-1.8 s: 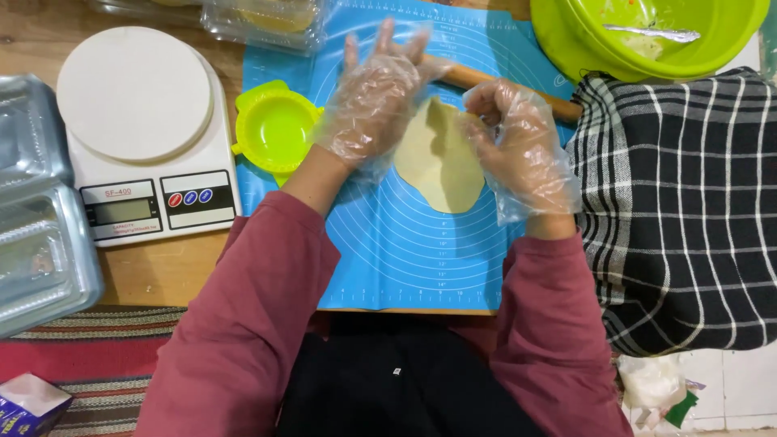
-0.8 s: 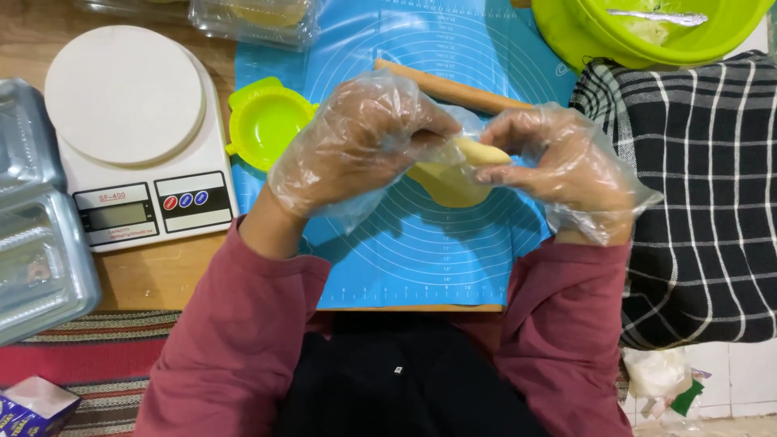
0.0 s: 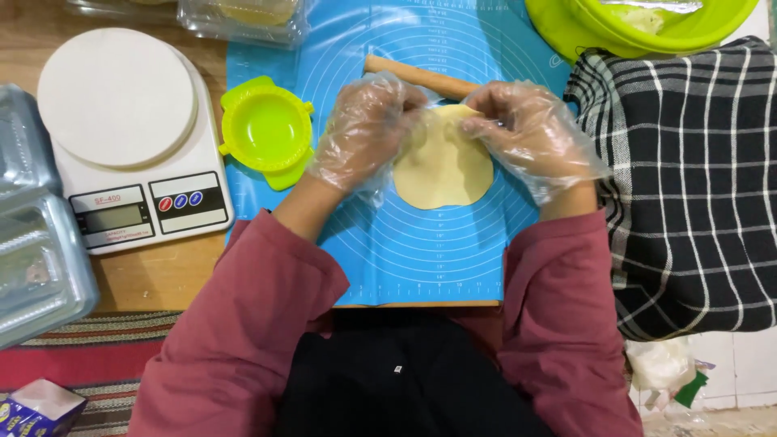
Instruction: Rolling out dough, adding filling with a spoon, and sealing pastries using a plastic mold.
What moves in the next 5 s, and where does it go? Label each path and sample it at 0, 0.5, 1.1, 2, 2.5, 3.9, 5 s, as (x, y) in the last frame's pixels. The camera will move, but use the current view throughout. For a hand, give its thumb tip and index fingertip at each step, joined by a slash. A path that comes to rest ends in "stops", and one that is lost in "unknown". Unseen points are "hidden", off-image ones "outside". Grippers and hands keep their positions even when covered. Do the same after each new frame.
wooden rolling pin: (461, 90) (461, 90) (461, 90) (459, 80) (455, 73) (479, 156) (486, 109)
left hand: (416, 118)/(423, 115) (438, 130)/(424, 73) (451, 116)/(433, 55) (416, 95)/(407, 48) (409, 92)/(404, 57) (461, 74)/(469, 25) (493, 26)/(489, 30)
right hand: (457, 121)/(462, 121) (461, 114)/(456, 106) (458, 115)/(458, 110) (452, 91)/(498, 95) (491, 98)/(490, 68) (505, 156)/(525, 109) (518, 124)/(538, 85)

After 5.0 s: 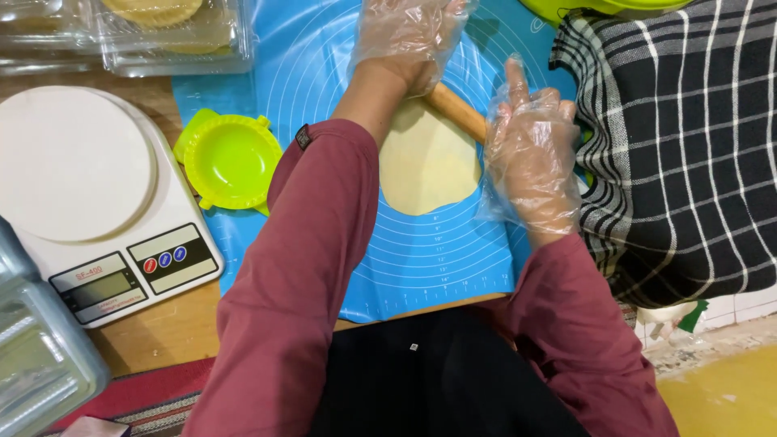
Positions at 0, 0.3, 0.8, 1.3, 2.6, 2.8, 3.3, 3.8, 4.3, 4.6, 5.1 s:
flat dough sheet: (427, 155) (427, 155) (427, 155) (427, 155) (426, 142) (421, 154) (440, 173) (443, 218) (414, 157) (408, 152) (408, 154)
wooden rolling pin: (464, 117) (473, 111) (485, 95) (488, 92) (438, 112) (438, 112) (438, 112) (438, 112) (438, 112) (438, 112) (457, 115)
left hand: (459, 4)/(456, 1) outside outside/(454, 3) (408, 17)/(398, 41) (369, 104)/(372, 79) (391, 113)/(381, 77) (416, 186)/(405, 180) (374, 215)/(385, 215) (382, 124)/(378, 134) (357, 121)/(360, 122) (380, 118)/(360, 93)
right hand: (501, 107)/(518, 60) (506, 101)/(525, 52) (510, 85)/(539, 35) (547, 75)/(569, 34) (444, 70)/(439, 79) (436, 79)/(440, 90) (477, 125)/(470, 129) (511, 177)/(503, 183) (459, 108)/(452, 110) (452, 98)/(448, 96) (479, 100)/(498, 79)

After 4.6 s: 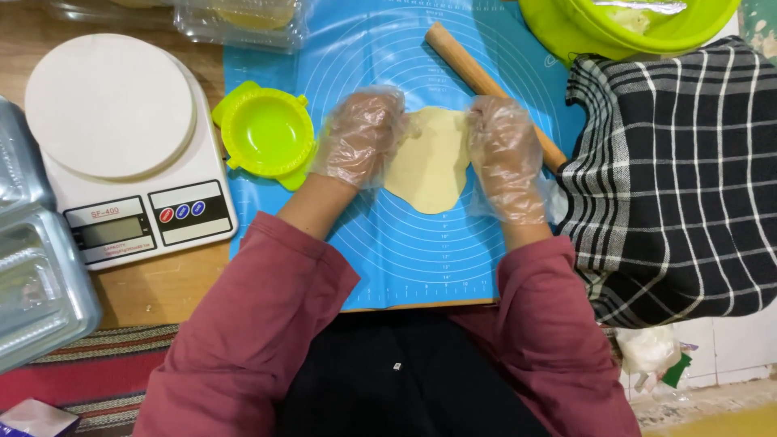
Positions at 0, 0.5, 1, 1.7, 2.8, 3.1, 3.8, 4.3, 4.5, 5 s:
wooden rolling pin: (495, 97) (498, 98) (471, 140) (462, 163) (448, 133) (444, 121) (451, 113) (454, 94) (453, 92) (460, 127)
left hand: (388, 119)/(390, 122) (408, 121)/(392, 98) (375, 85)/(362, 95) (419, 130)/(396, 67) (373, 116)/(366, 95) (381, 92)/(376, 85) (428, 96)/(411, 44) (414, 56)/(394, 68) (417, 47)/(402, 28) (437, 108)/(402, 38)
right hand: (476, 111)/(472, 110) (504, 111)/(522, 96) (490, 154)/(490, 130) (498, 105)/(495, 115) (499, 80)/(503, 98) (498, 78)/(504, 92) (493, 56)/(502, 58) (493, 64)/(495, 62) (484, 34)/(495, 40) (486, 76)/(507, 31)

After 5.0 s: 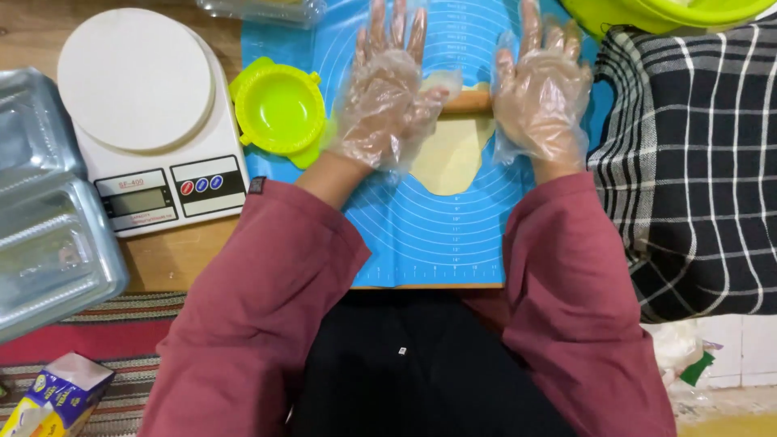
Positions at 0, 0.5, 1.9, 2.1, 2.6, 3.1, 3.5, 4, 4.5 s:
wooden rolling pin: (474, 101) (478, 129) (478, 176) (478, 181) (482, 193) (482, 213) (520, 73) (513, 63) (513, 63)
left hand: (454, 84)/(420, 9) (441, 149)/(435, 88) (451, 232)/(442, 172) (448, 238)/(439, 180) (455, 269)/(439, 203) (450, 295)/(447, 226) (395, 53)/(396, 2) (414, 106)/(418, 74) (404, 108)/(414, 63)
right hand: (507, 49)/outside (513, 105)/(525, 54) (516, 175)/(505, 148) (520, 187)/(508, 154) (523, 203)/(511, 171) (508, 214)/(497, 193) (537, 102)/(546, 85) (481, 87)/(466, 86) (499, 82)/(487, 94)

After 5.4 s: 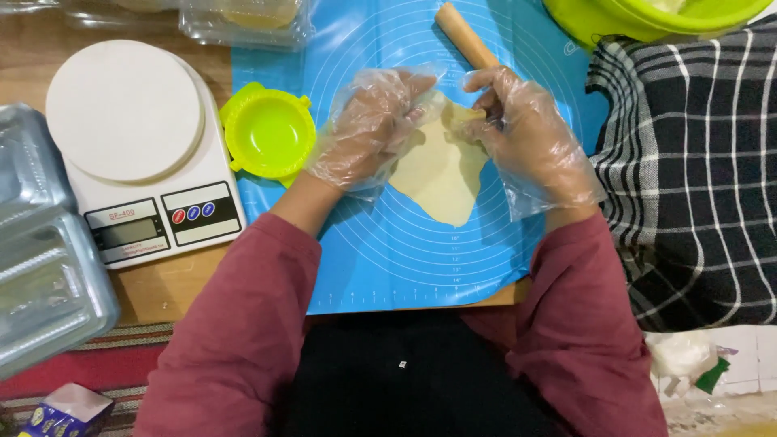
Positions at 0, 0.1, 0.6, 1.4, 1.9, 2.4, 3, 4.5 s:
flat dough sheet: (439, 158) (439, 160) (450, 171) (472, 163) (455, 152) stops
wooden rolling pin: (500, 78) (500, 78) (500, 78) (500, 78) (500, 78) (500, 78) (500, 78) (539, 82)
left hand: (418, 125)/(429, 78) (424, 118)/(438, 73) (444, 138)/(451, 133) (441, 121)/(454, 115) (437, 103)/(449, 66) (436, 81)/(443, 52) (404, 60)/(408, 29) (487, 224)/(514, 203)
right hand: (472, 126)/(464, 92) (473, 126)/(466, 96) (473, 163)/(481, 70) (487, 162)/(486, 123) (464, 127)/(460, 103) (471, 106)/(475, 101) (505, 102)/(549, 81) (524, 99)/(533, 105)

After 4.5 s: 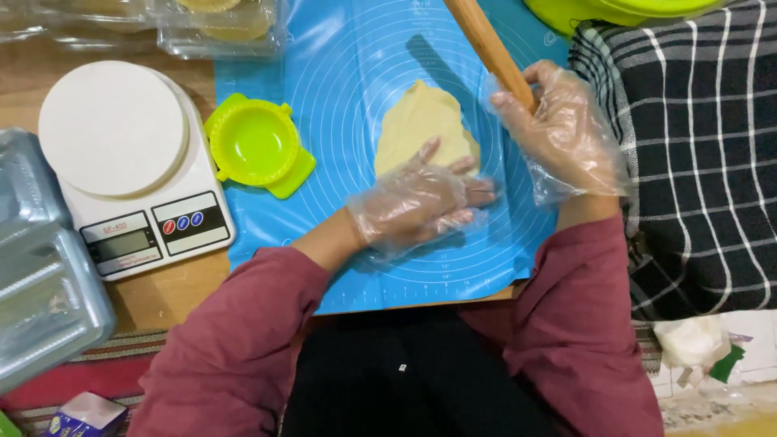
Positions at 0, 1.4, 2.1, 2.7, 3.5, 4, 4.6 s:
wooden rolling pin: (510, 75) (462, 173) (466, 181) (471, 197) (459, 163) (457, 150) (452, 132)
left hand: (470, 219)/(497, 197) (420, 167)/(411, 111) (432, 188)/(418, 128) (445, 222)/(438, 153) (433, 168)/(406, 94) (402, 132)/(376, 67) (389, 98)/(363, 38)
right hand: (495, 93)/(506, 98) (494, 128)/(488, 115) (504, 137)/(486, 134) (517, 157)/(499, 161) (487, 97)/(489, 67) (461, 69)/(495, 92) (497, 95)/(455, 59)

